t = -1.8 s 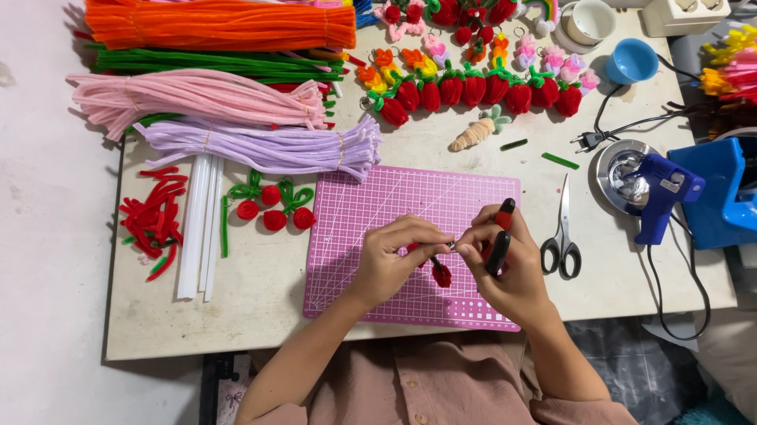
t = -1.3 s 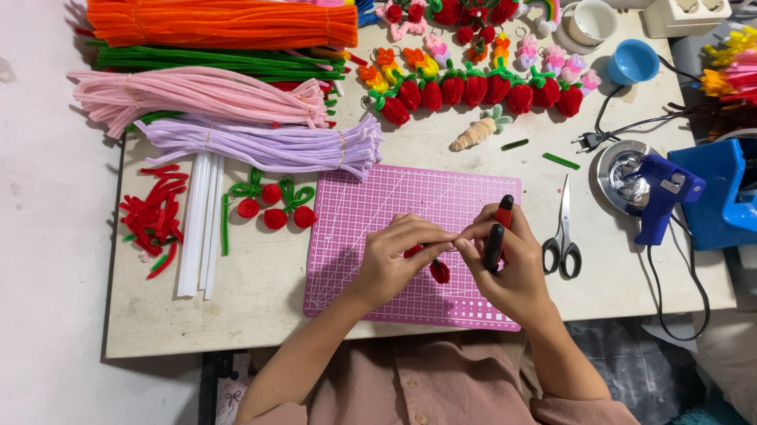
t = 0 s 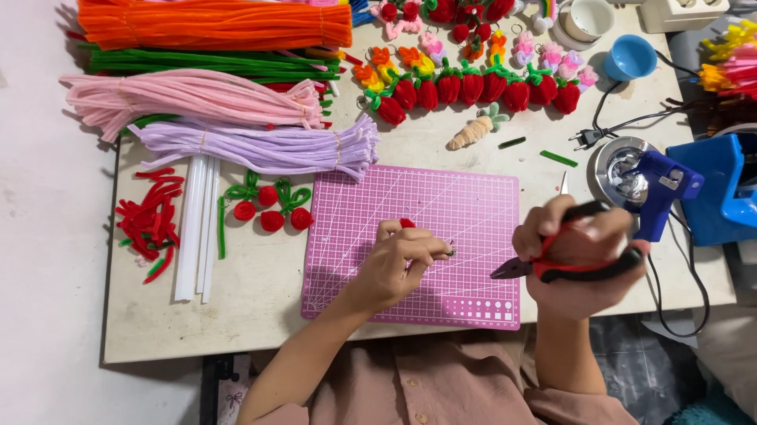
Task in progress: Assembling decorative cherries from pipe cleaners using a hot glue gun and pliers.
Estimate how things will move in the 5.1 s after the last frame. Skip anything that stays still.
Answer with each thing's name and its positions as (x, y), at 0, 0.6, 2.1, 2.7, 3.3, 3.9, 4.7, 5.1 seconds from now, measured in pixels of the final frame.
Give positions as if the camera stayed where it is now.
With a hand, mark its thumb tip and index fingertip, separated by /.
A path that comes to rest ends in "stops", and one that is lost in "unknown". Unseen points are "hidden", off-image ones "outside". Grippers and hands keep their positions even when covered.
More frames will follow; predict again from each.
red and black pliers: (556, 257) (577, 298) (567, 291) (561, 296) (569, 290) (575, 287) (567, 297) (561, 291)
cherry pair with dark green leaves: (416, 234) (420, 240) (432, 263) (433, 267) (422, 247) (432, 280) stops
left hand: (433, 255)/(430, 260) (438, 260)/(430, 264) (434, 263)/(420, 267) (437, 263)/(418, 266) (452, 274)/(424, 287) (447, 270)/(416, 268) (448, 272)/(415, 283) (451, 276)/(410, 290)
right hand: (643, 245)/(587, 241) (725, 384)/(645, 321) (703, 374)/(622, 311) (597, 299)/(576, 286) (687, 358)/(579, 269) (725, 364)/(619, 261) (702, 381)/(594, 282) (690, 359)/(582, 265)

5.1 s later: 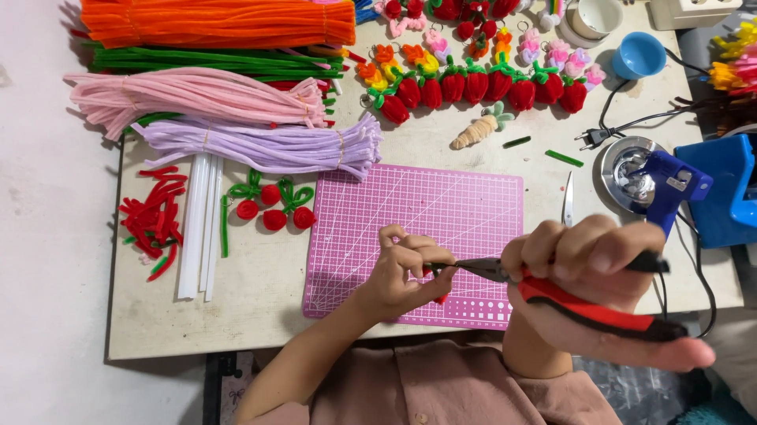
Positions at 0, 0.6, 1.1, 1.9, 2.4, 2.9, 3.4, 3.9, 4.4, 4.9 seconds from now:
red and black pliers: (568, 292) (580, 284) (572, 287) (568, 250) (596, 211) (592, 257) stops
cherry pair with dark green leaves: (435, 280) (434, 281) (433, 280) (440, 284) (441, 293) (421, 264) (420, 253) (426, 240) (419, 230) (395, 221)
left hand: (454, 274)/(413, 289) (449, 271)/(418, 263) (449, 269)/(416, 265) (454, 281)/(427, 273) (445, 261)/(417, 240) (425, 229)/(409, 212) (419, 209)/(417, 197) (428, 221)/(419, 192) (415, 217)/(409, 186) (244, 203)/(251, 185)
right hand: (701, 363)/(590, 266) (722, 358)/(624, 253) (718, 364)/(610, 266) (710, 245)/(601, 206) (557, 197)/(583, 180) (497, 228)/(522, 195) (445, 221)/(446, 213) (445, 184)/(448, 161) (417, 224)/(408, 215) (393, 214)/(388, 205)

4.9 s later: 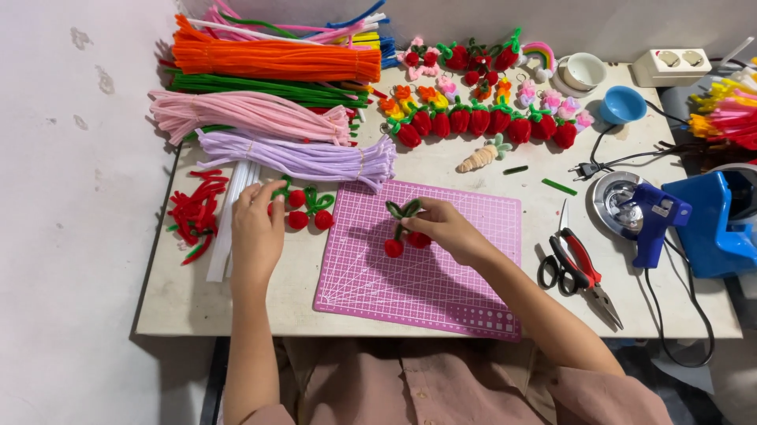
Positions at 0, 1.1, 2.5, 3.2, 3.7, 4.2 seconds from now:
cherry pair with dark green leaves: (405, 229) (354, 234) (343, 237) (366, 233) (336, 224) (310, 216)
cherry pair with bright green leaves: (285, 196) (290, 227) (297, 224) (289, 232) (257, 224) (260, 225)
cherry pair with bright green leaves: (311, 211) (311, 211) (319, 229) (318, 231) (280, 226) (279, 232)
left hand: (278, 200)/(284, 186) (286, 227)/(285, 212) (305, 212)/(302, 195) (294, 224)/(303, 212) (258, 202)/(255, 195) (272, 214)/(259, 178)
right hand: (403, 222)/(399, 214) (357, 223)/(348, 206) (343, 222)/(339, 204) (353, 209)/(345, 206) (328, 200)/(319, 194) (320, 200)/(297, 186)

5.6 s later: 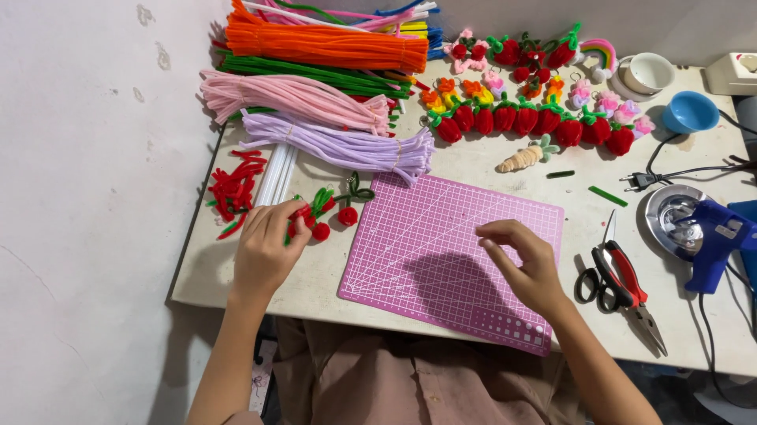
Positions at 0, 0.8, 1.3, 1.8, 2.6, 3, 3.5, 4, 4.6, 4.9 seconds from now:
cherry pair with bright green leaves: (300, 213) (328, 191) stops
short green pipe cleaner piece: (290, 234) (290, 234) (272, 211) (251, 185) (433, 336) hidden hidden hidden hidden hidden
left hand: (297, 217)/(304, 204) (280, 239)/(274, 230) (260, 237)/(261, 240) (219, 197)/(220, 197) (432, 285)/(433, 276) (432, 323)/(434, 325) (436, 313)/(448, 277) (448, 292)/(422, 240) (445, 293)/(414, 237) (449, 292)/(413, 237)
right hand: (486, 241)/(478, 231) (485, 248)/(480, 232) (506, 259)/(501, 244) (514, 258)/(510, 241) (442, 277)/(432, 269) (450, 351)/(435, 350) (427, 357)/(421, 342) (486, 305)/(499, 263) (412, 264)/(418, 210) (498, 215)/(540, 184)

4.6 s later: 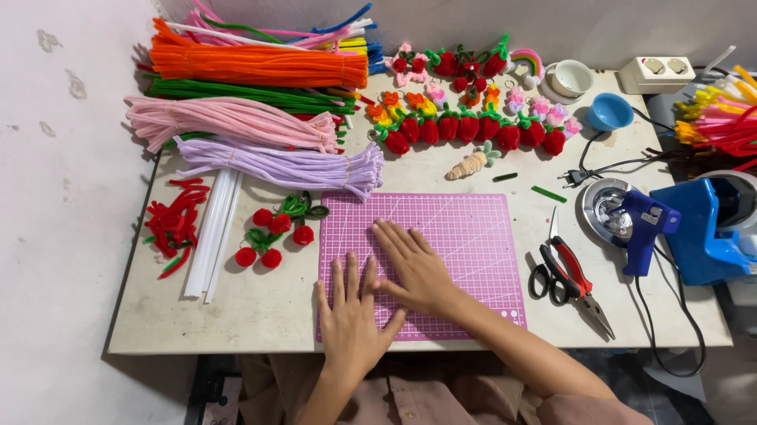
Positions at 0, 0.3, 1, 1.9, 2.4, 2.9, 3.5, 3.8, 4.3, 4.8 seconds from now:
long red pipe cleaners: hidden hidden hidden hidden hidden hidden (296, 114) (296, 114) (296, 114) (321, 114)
left hand: (406, 307)/(370, 256) (410, 307)/(369, 256) (388, 302)/(372, 256) (396, 303)/(372, 257) (369, 259)/(359, 224) (347, 144)/(327, 118) (347, 146)/(317, 111) (345, 145)/(315, 110) stops
right hand: (370, 283)/(372, 227) (450, 224)/(486, 190) (431, 380)/(411, 307) (391, 306)/(370, 257) (440, 187)/(443, 183) (361, 129)/(353, 126) (338, 118)/(333, 115) (338, 110)/(339, 111) (339, 120)/(343, 115) (357, 120)/(354, 117)

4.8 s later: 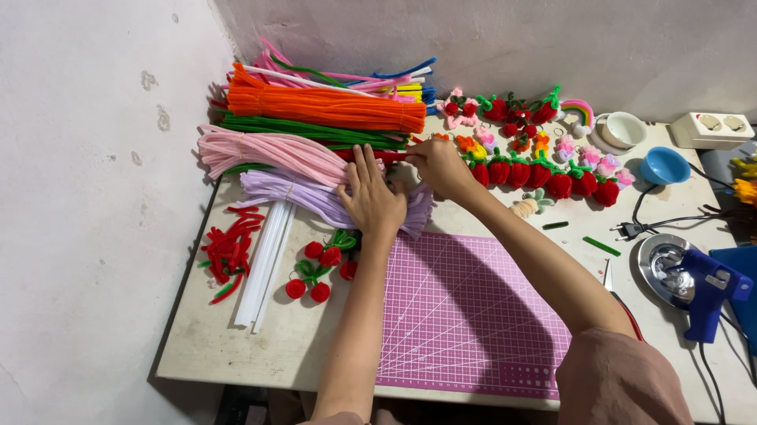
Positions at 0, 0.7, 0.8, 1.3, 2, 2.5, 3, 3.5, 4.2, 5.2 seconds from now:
long red pipe cleaners: (378, 156) (464, 194) (477, 205) (463, 187) (424, 198) (436, 257) (434, 197) (331, 149) (320, 228) (320, 228)
single long red pipe cleaner: hidden hidden hidden hidden (411, 161) (364, 28) (331, 88) stops
orange pipe cleaner bundle: (326, 109) (326, 109) (326, 109) (326, 109) (326, 109) (326, 109) (326, 109) (326, 109) (326, 109) (331, 90)
left hand: (396, 185)/(368, 147) (402, 171)/(365, 149) (398, 177)/(366, 149) (378, 174)/(402, 153) (429, 187)/(440, 180) (439, 192)/(443, 203) (433, 187)/(453, 194) (333, 215)/(317, 166) (374, 156)/(385, 147) (357, 136)/(358, 118)
right hand: (406, 161)/(403, 157) (559, 238)/(552, 228) (577, 252)/(572, 240) (542, 262)/(537, 252) (461, 232)/(464, 244) (410, 121)/(406, 126) (407, 100)/(424, 78) (530, 272)/(547, 230) (447, 180)/(437, 174) (378, 134)/(371, 117)

